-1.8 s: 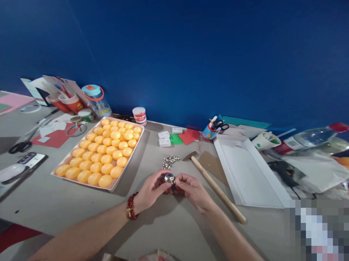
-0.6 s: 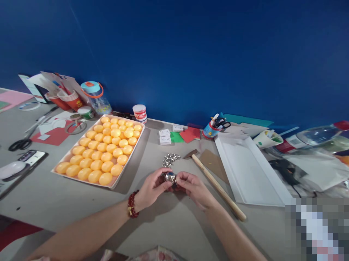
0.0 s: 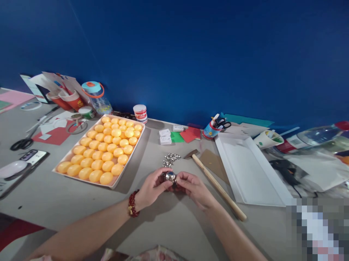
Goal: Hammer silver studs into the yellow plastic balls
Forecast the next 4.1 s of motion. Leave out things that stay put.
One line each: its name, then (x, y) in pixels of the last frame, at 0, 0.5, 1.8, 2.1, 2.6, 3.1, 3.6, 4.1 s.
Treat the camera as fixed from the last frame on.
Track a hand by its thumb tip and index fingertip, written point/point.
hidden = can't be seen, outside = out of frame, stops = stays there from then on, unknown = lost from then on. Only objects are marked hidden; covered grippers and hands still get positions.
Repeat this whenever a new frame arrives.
right hand: (178, 179)/(179, 183) (178, 179)/(179, 184) (176, 178)/(177, 183) (175, 177)/(177, 182) (175, 177)/(177, 182) (174, 177)/(177, 181) (186, 171)/(184, 177) (204, 170)/(205, 165)

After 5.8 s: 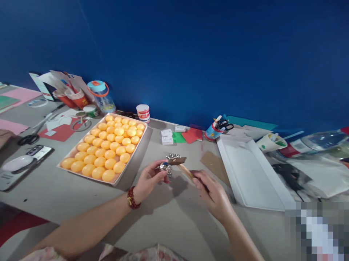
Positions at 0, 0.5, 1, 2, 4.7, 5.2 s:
silver-studded ball: (165, 167) (163, 166) (164, 167) (162, 168) hidden (180, 176)
wooden-handled hammer: (201, 186) (197, 186) (201, 186) (215, 180) (219, 187) (219, 187)
left hand: (166, 171)/(167, 162) (165, 169)/(166, 162) (165, 169)/(167, 162) (163, 169)/(167, 162) (185, 162)/(195, 160) (186, 157)/(184, 169)
right hand: (196, 180)/(190, 177) (193, 182)/(187, 178) (195, 180)/(188, 176) (207, 169)/(204, 164) (170, 176)/(167, 153) (201, 167)/(194, 152)

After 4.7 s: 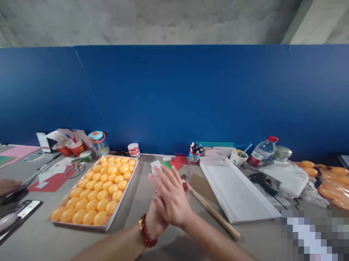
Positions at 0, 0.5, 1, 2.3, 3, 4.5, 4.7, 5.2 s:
silver-studded ball: hidden (167, 197) hidden (172, 205) (167, 200) (163, 200) stops
left hand: (168, 183)/(175, 179) (169, 179)/(169, 190) (163, 179)/(172, 181) (168, 201)/(171, 196) (162, 197)/(165, 195) (161, 199)/(162, 194) stops
right hand: (156, 195)/(151, 175) (178, 183)/(172, 172) (163, 196)/(159, 183) (167, 211)/(165, 199) (162, 209)/(163, 195) stops

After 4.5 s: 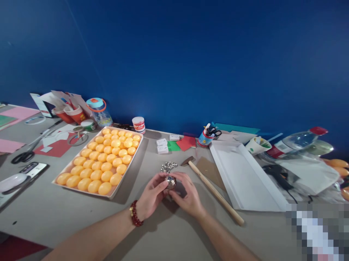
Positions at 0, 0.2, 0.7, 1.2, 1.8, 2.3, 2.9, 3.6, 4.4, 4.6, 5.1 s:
silver-studded ball: (170, 183) (171, 183) (170, 184) (170, 185) (226, 147) (220, 146) (219, 145) stops
left hand: (167, 182)/(169, 176) (166, 180)/(169, 177) (166, 182)/(170, 177) (165, 179)/(170, 179) (169, 181)/(175, 185) (170, 182)/(174, 186) (174, 190)/(171, 196) (179, 206)/(167, 223) (180, 206)/(168, 223) (179, 202)/(168, 221) (180, 204)/(171, 220)
right hand: (172, 190)/(170, 175) (171, 191)/(170, 177) (170, 191)/(170, 177) (170, 192)/(169, 177) (223, 150)/(227, 144) (218, 144)/(220, 140) (215, 151)/(216, 144) (176, 179)/(174, 182) (172, 181)/(170, 185) stops

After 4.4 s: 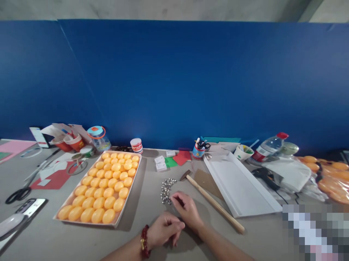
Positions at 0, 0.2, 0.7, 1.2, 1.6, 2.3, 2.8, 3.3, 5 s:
left hand: (182, 221)/(173, 243) (181, 218)/(173, 240) (182, 220)/(176, 239) (179, 213)/(181, 228) (133, 167)/(130, 158) (124, 165)/(126, 158) (127, 167)/(131, 162) (132, 172)/(132, 159) outside

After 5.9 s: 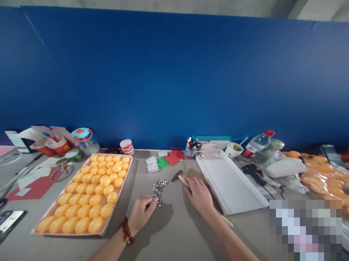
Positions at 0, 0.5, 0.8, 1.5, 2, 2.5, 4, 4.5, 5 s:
wooden-handled hammer: (203, 199) (201, 190) (203, 199) stops
left hand: (156, 197)/(150, 211) (156, 197)/(150, 210) (156, 196)/(150, 210) (156, 196)/(150, 211) (156, 196)/(150, 211) (157, 195)/(151, 211) (153, 193)/(152, 190) (158, 199)/(157, 189) (154, 198)/(157, 191)
right hand: (188, 184)/(185, 180) (195, 177)/(190, 173) (195, 178)/(193, 171) (193, 178)/(189, 173) (171, 163)/(176, 157) (172, 159)/(177, 155) (157, 168)/(153, 165) (157, 182)/(151, 180) (155, 182)/(150, 180)

